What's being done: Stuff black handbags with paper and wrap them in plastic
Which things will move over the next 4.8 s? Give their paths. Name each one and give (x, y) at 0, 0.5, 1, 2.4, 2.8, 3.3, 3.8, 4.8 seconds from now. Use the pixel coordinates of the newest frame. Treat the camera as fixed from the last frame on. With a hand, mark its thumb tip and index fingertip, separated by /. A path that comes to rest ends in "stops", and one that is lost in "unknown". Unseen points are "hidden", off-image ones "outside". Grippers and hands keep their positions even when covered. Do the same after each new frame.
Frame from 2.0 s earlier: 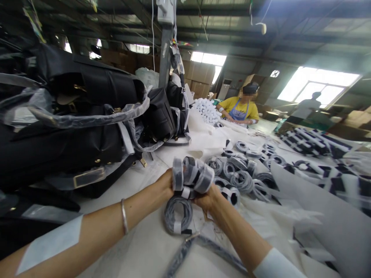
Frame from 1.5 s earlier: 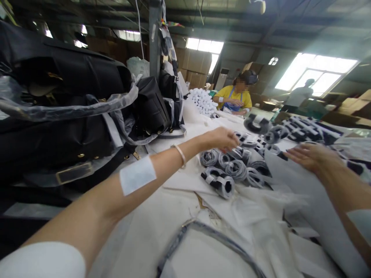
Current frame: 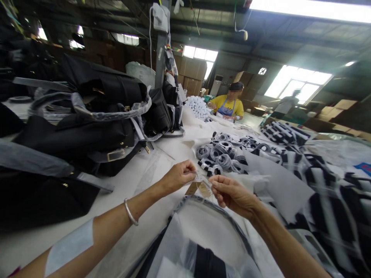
small clear plastic tag: (203, 178) (183, 209) (172, 219) hidden hidden (174, 197) (169, 196) (160, 194)
left hand: (197, 174)/(194, 174) (180, 201)/(178, 197) (172, 214)/(174, 218) (171, 201)/(171, 205) (171, 194)/(169, 201) (170, 190)/(169, 195) (171, 197)/(171, 202) (159, 185)/(164, 177)
right hand: (212, 184)/(211, 185) (223, 222)/(220, 223) (198, 216)/(202, 216) (180, 215)/(179, 211) (186, 215)/(182, 206) (172, 201)/(176, 207) (172, 209)/(174, 212) (217, 168)/(211, 164)

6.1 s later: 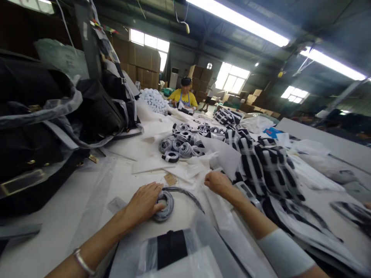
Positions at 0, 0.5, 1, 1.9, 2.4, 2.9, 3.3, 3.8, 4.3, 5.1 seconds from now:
coiled strap in plastic: (162, 206) (158, 208) (158, 209) (156, 214) (155, 215) (155, 216) (156, 216) (156, 217) (155, 216) (154, 213)
bunch of cardboard strips: hidden hidden (215, 172) hidden hidden (217, 173) (215, 162) (170, 181) stops
left hand: (161, 205)/(164, 188) (158, 198)/(163, 191) (158, 198)/(163, 192) (154, 204)/(161, 198) (153, 205)/(160, 199) (153, 205)/(160, 200) (153, 205)/(160, 200) (154, 205)/(160, 199) (153, 205)/(158, 193) (151, 202)/(152, 198)
right hand: (206, 184)/(207, 187) (207, 167)/(207, 164) (215, 180)/(218, 179) unknown

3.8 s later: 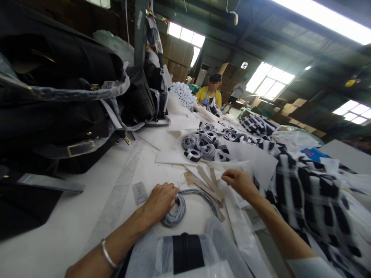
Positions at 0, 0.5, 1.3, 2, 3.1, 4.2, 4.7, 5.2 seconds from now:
coiled strap in plastic: (173, 210) (173, 209) (172, 206) (172, 202) (169, 205) (166, 207) (167, 208) (163, 206)
single cardboard strip: hidden hidden (187, 213) (186, 217) (177, 214) (168, 188) stops
left hand: (173, 198)/(179, 194) (173, 198)/(178, 188) (171, 195)/(172, 191) (170, 191)/(172, 188) (173, 180)/(167, 190) (164, 181)/(164, 186) (167, 180)/(163, 186) (171, 178)/(168, 183)
right hand: (223, 177)/(222, 179) (205, 185)/(205, 187) (184, 208)/(184, 204) (180, 211)/(177, 214) (173, 196)/(170, 200) (167, 190)/(168, 193) unknown

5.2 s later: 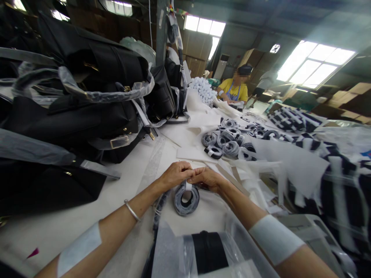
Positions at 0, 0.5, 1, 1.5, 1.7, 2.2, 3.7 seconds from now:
black handbag wrapped in foam and plastic: (206, 253) (210, 268) outside outside outside outside outside
coiled strap in plastic: (187, 198) (188, 204) (187, 208) (187, 208) (184, 211) (183, 213) (177, 202)
left hand: (194, 172)/(190, 177) (186, 192)/(184, 191) (188, 203)/(191, 192) (188, 199)/(190, 190) (186, 200)/(189, 191) (185, 204)/(188, 196) (184, 193)/(179, 194)
right hand: (188, 182)/(192, 181) (190, 186)/(192, 188) (194, 190)/(190, 192) (195, 193)/(188, 193) (190, 204)/(184, 198) (187, 197)/(183, 199) outside

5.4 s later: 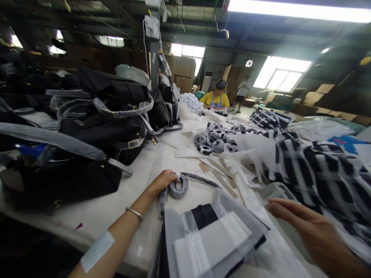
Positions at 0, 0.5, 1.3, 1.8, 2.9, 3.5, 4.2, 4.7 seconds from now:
black handbag wrapped in foam and plastic: (209, 234) (197, 234) (197, 233) (196, 230) (206, 235) (206, 244) (260, 272) outside
coiled strap in plastic: (178, 185) (176, 186) (178, 187) (178, 187) (182, 184) (182, 179) (339, 188) outside
left hand: (180, 175)/(177, 180) (177, 177)/(175, 179) (176, 177)/(176, 178) (176, 175)/(175, 178) (179, 179)/(178, 171) (184, 173)/(178, 164) outside/(332, 120) outside

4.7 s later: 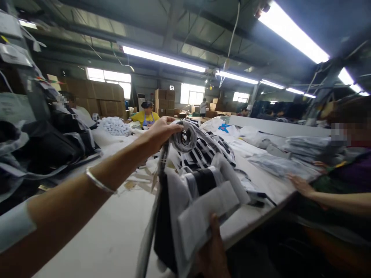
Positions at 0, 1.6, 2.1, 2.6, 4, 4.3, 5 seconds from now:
black handbag with gold clasp: outside outside outside outside (100, 252) (104, 247) (107, 245)
left hand: (188, 124)/(181, 122) outside outside outside (90, 254)/(96, 244) outside/(93, 242) (76, 272)/(96, 246)

